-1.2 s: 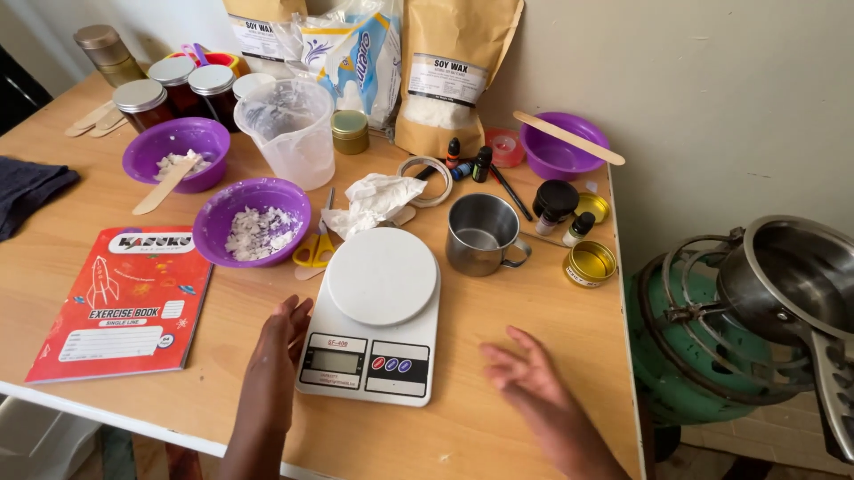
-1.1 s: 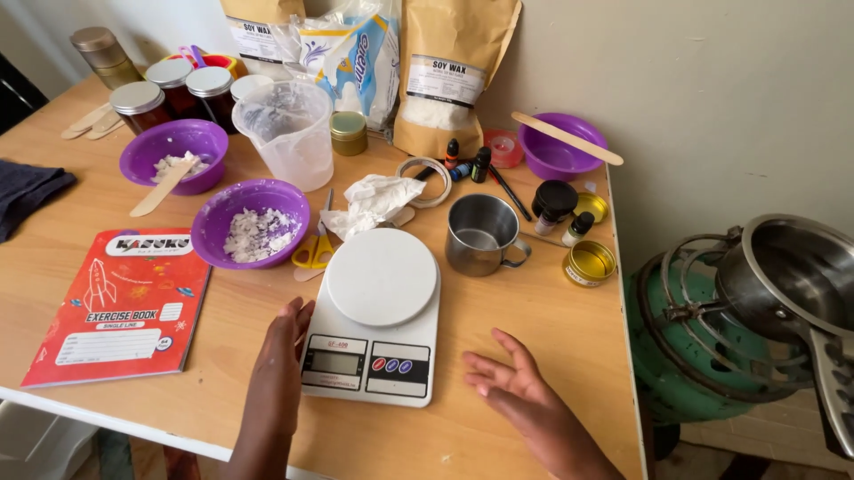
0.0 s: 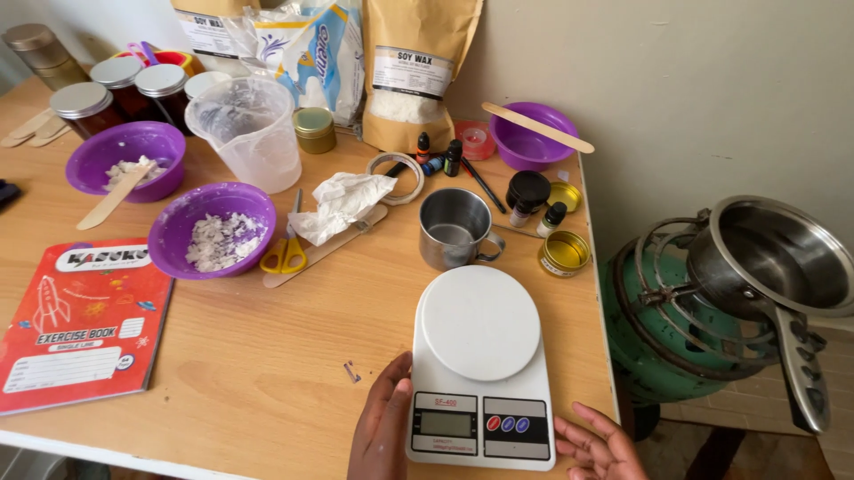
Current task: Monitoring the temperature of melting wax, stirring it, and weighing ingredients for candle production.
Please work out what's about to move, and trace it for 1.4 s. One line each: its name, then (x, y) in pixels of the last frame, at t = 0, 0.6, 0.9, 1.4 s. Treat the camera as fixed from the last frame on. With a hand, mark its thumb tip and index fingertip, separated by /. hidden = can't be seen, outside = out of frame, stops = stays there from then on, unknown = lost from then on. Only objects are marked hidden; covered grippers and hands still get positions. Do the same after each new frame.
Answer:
left hand: (404, 381)/(410, 356) (470, 260)/(423, 180) (470, 251)/(421, 169) (368, 197)/(373, 177)
right hand: (571, 468)/(578, 408) (561, 453)/(580, 412) (551, 453)/(572, 411) (564, 398)/(563, 369)

